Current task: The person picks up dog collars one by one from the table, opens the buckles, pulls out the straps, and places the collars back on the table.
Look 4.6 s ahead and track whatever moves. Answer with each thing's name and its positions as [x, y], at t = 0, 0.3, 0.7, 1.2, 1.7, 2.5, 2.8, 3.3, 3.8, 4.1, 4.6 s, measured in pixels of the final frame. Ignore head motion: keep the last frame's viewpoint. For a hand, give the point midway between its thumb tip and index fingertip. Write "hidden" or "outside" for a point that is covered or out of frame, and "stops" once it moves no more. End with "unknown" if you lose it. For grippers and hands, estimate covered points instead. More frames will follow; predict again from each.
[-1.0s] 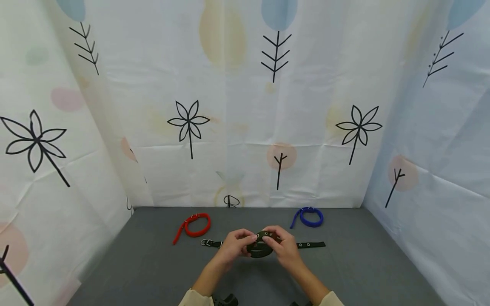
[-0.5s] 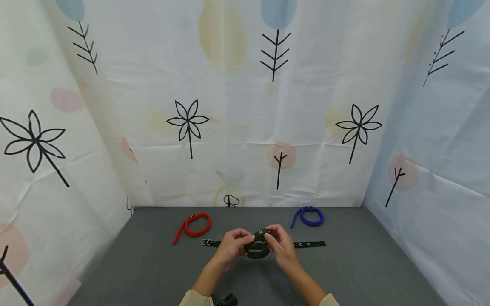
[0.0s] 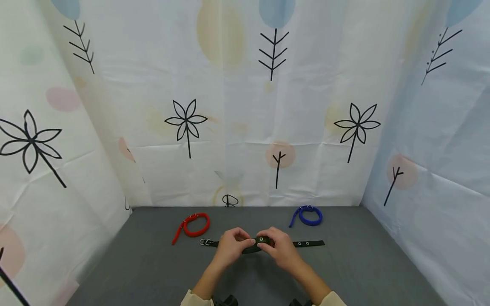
olive green dog collar: [256, 245] [256, 245] [257, 244] [259, 242] [260, 241] [261, 240] [261, 236] [261, 238] stops
right hand: [256, 243] [256, 241] [259, 237] [266, 230] [271, 225] [273, 222] [271, 224] [270, 231] [269, 233] [268, 235] [268, 238]

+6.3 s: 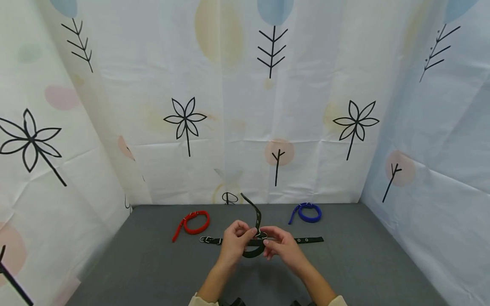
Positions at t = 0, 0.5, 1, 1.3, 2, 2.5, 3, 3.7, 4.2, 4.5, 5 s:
olive green dog collar: [257, 241] [256, 242] [256, 240] [256, 239] [255, 233] [254, 243] [254, 244] [252, 248] [255, 257] [253, 259] [257, 267]

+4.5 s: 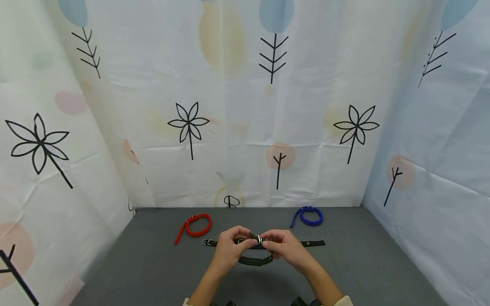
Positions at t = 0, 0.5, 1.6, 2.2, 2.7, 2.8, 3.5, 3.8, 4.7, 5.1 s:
olive green dog collar: [255, 260] [258, 268] [257, 268] [259, 264] [262, 261] [262, 257] stops
left hand: [254, 241] [252, 240] [238, 242] [218, 235] [206, 239] [204, 241] [202, 247] stops
right hand: [259, 243] [264, 243] [287, 242] [314, 237] [325, 246] [327, 248] [328, 255] [328, 257] [327, 250] [323, 231]

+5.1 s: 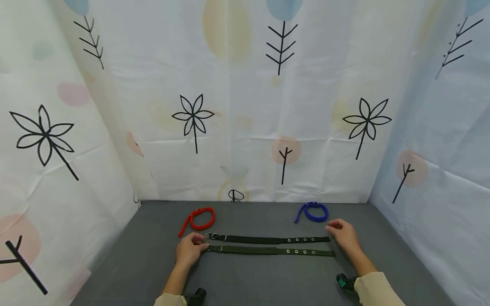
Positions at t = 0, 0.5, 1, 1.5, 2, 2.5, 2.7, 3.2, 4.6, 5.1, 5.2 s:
blue dog collar: [315, 212] [315, 212] [315, 213] [313, 217] [306, 220] [295, 221] [289, 222] [279, 229] [270, 231] stops
left hand: [203, 244] [203, 244] [203, 244] [204, 244] [204, 244] [204, 245] [203, 245] [204, 245] [257, 229] stops
right hand: [329, 228] [325, 219] [318, 222] [316, 227] [310, 229] [298, 232] [293, 234] [283, 242] [274, 246] stops

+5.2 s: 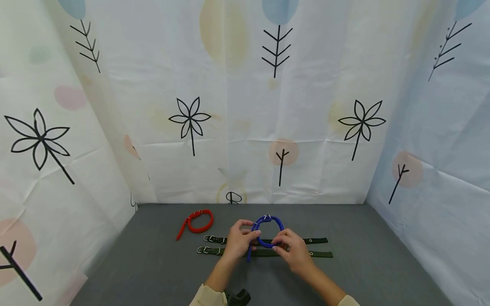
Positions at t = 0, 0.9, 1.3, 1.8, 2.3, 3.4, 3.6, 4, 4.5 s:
blue dog collar: [267, 231] [264, 233] [262, 239] [263, 240] [263, 245] [266, 241] stops
left hand: [256, 230] [255, 229] [257, 235] [261, 239] [264, 235] [259, 237] stops
right hand: [271, 249] [269, 251] [269, 241] [265, 238] [263, 243] [270, 235] [269, 238] [265, 243] [269, 237]

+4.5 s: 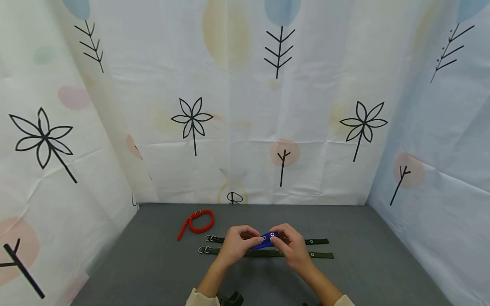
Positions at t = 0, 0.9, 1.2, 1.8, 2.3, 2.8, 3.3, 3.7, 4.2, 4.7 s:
right hand: [270, 237] [263, 242] [262, 244] [273, 232] [288, 221] [277, 231] [274, 235] [269, 236] [271, 234] [273, 234]

